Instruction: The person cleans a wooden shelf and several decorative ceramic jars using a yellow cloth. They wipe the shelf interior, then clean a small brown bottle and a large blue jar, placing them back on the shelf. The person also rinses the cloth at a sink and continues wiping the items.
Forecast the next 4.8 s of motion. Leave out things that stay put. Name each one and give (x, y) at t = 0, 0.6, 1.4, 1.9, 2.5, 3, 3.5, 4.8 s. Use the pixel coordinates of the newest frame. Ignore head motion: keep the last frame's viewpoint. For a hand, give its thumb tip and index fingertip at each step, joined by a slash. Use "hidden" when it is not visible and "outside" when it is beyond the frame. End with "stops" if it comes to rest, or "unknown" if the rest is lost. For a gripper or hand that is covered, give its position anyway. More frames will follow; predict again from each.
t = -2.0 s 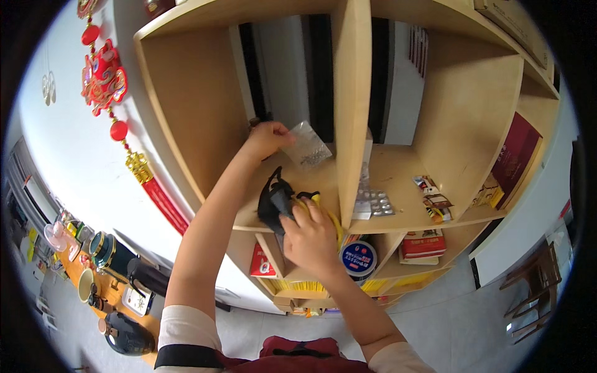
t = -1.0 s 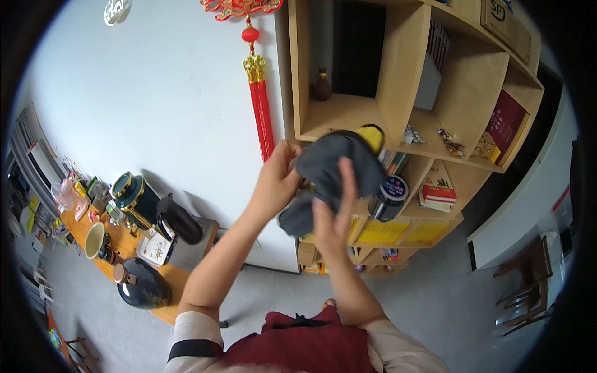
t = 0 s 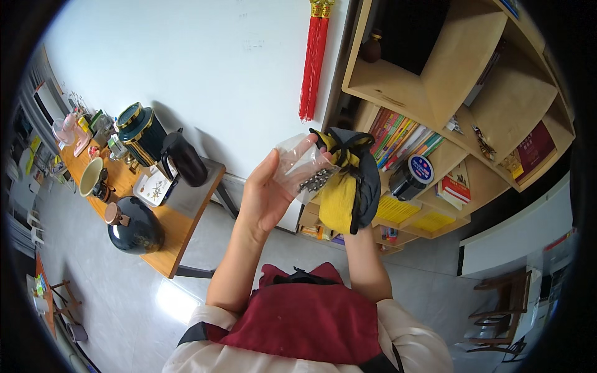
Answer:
clear plastic bag of small metal parts: (304, 168) (321, 150) (339, 165) (343, 171) (338, 173) (339, 195) (344, 187) (335, 182)
yellow and grey cloth: (349, 182) (343, 177) (365, 186) (373, 197) (371, 199) (380, 189) stops
left hand: (274, 145)/(305, 136) (314, 147)/(323, 147) (319, 156)/(323, 160) (318, 158)/(318, 161) (321, 170)/(310, 161) (340, 197)/(336, 204) (340, 190)/(330, 195) (330, 184)/(325, 191)
right hand: (365, 153)/(345, 140) (339, 173)/(347, 145) (390, 157)/(366, 151) (394, 176)/(367, 162) (372, 189)/(373, 170) (378, 185)/(382, 172) (400, 195)/(378, 169) (407, 183)/(378, 159)

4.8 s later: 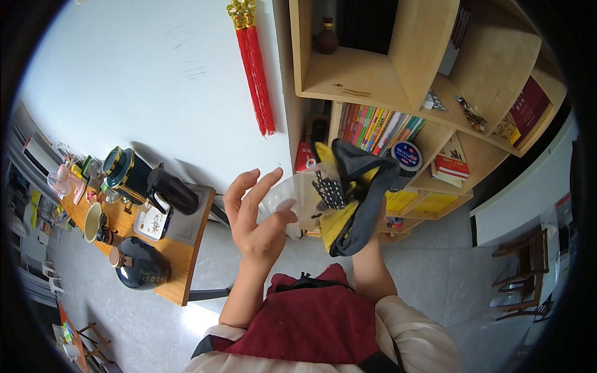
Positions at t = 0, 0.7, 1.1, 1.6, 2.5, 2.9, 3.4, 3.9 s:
clear plastic bag of small metal parts: (303, 198) (325, 203) (336, 206) (341, 187) (323, 173) (360, 161) (468, 100) (442, 87)
yellow and grey cloth: (354, 196) (331, 191) (342, 189) (356, 197) (350, 195) (393, 204) (433, 213) (419, 197)
left hand: (291, 206)/(285, 215) (317, 214)/(315, 214) (332, 222)/(334, 227) (340, 196)/(339, 198) (299, 173)/(306, 161) (346, 151)/(345, 143) (462, 105)/(463, 89) (333, 36)/(316, 34)
right hand: (384, 183)/(349, 162) (334, 188)/(330, 178) (355, 179)/(330, 173) (357, 186)/(352, 183) (355, 162)/(337, 158) (413, 182)/(399, 175) (454, 194)/(441, 183) (435, 177)/(424, 167)

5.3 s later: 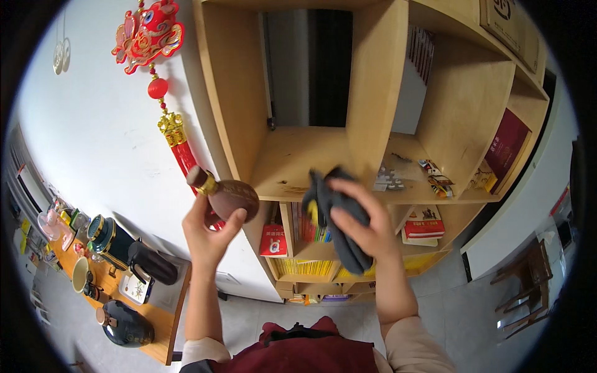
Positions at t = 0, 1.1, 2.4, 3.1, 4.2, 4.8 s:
yellow and grey cloth: (338, 216) (336, 151) (303, 140) stops
small brown ceramic bottle with gold collar: (229, 198) (243, 240) (263, 258) (262, 255) (254, 257) (253, 256)
tiny green and blue figurine: (271, 123) (271, 123) (293, 113) outside outside outside
left hand: (241, 210)/(221, 189) (250, 254)/(245, 228) (264, 276)/(257, 245) (262, 274)/(252, 244) (255, 276)/(245, 244) (254, 274)/(243, 245)
right hand: (333, 214)/(331, 188) (323, 132)/(330, 123) (306, 118)/(292, 97) outside outside outside

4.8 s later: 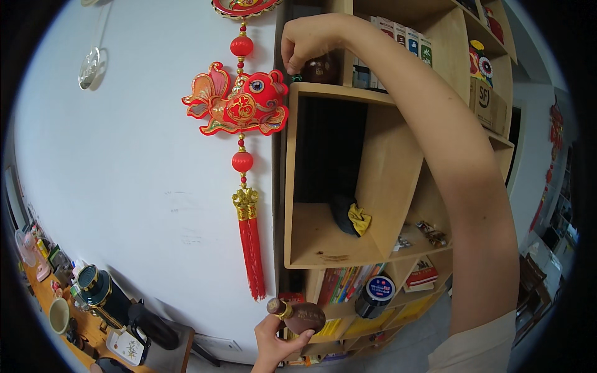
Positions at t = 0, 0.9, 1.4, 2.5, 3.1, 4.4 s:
yellow and grey cloth: (351, 215) (351, 215) (351, 215) (351, 215) (353, 221) (353, 235)
small brown ceramic bottle with gold collar: (301, 317) (295, 323) (294, 323) (290, 321) (290, 321) (306, 299)
left hand: (312, 331)/(292, 308) (306, 336)/(288, 313) (306, 336)/(286, 313) (300, 335)/(280, 312) (299, 335)/(283, 314) (309, 312)/(299, 294)
right hand: (292, 73)/(292, 68) (289, 69)/(286, 65) (290, 69)/(289, 64) (286, 53)/(285, 48) (339, 211)/(337, 199) (348, 235)/(353, 225)

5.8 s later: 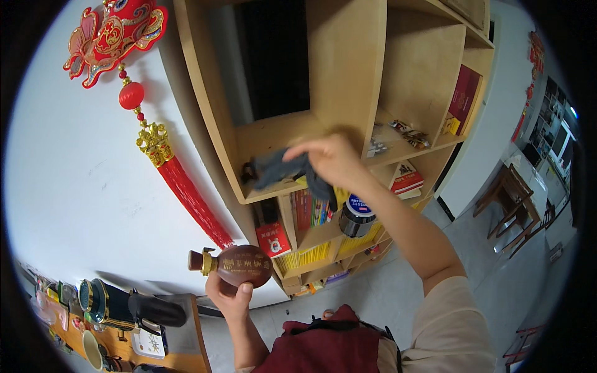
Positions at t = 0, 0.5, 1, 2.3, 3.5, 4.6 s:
yellow and grey cloth: (294, 173) (322, 148) (288, 139) (299, 109) (310, 124) (335, 171)
small brown ceramic bottle with gold collar: (238, 265) (249, 247) (234, 267) (250, 280) (266, 269) (278, 294)
left hand: (247, 283)/(230, 254) (253, 265)/(236, 234) (244, 281)/(228, 258) (259, 299)/(240, 266) (276, 284)/(259, 257) (287, 315)/(272, 278)
right hand: (311, 157)/(291, 159) (304, 138)/(306, 125) (266, 131)/(258, 119) (318, 86)/(296, 71) (300, 119)/(303, 119) (346, 174)/(328, 150)

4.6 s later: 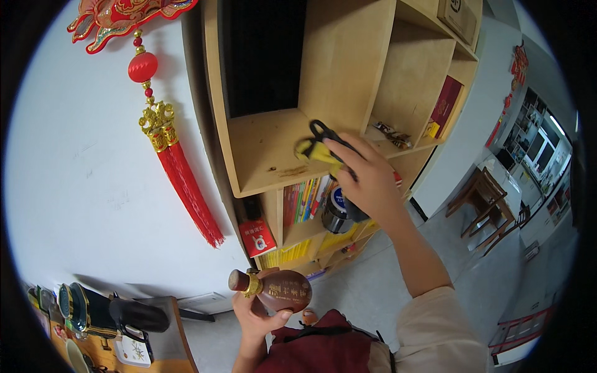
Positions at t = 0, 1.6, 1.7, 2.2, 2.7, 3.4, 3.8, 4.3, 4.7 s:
yellow and grey cloth: (334, 166) (263, 187) (267, 220) (352, 260) (357, 309) (318, 344) (330, 346) (332, 341) (344, 340)
small brown ceramic bottle with gold collar: (279, 289) (273, 294) (279, 286) (325, 285) (313, 301) (293, 326) (304, 345) (306, 334) (316, 342)
left hand: (292, 310)/(271, 274) (289, 310)/(265, 281) (292, 298)/(271, 277) (339, 287)/(315, 277) (333, 315)/(329, 305) (294, 335)/(279, 326) (281, 346)/(303, 327) (308, 351)/(294, 332) (284, 353)/(321, 339)
right hand: (345, 169)/(329, 145) (265, 205)/(243, 174) (282, 223)/(260, 196) (370, 254)/(346, 232) (362, 303)/(356, 287) (316, 346)/(296, 313) (333, 352)/(302, 326) (329, 336)/(312, 313) (344, 336)/(317, 308)

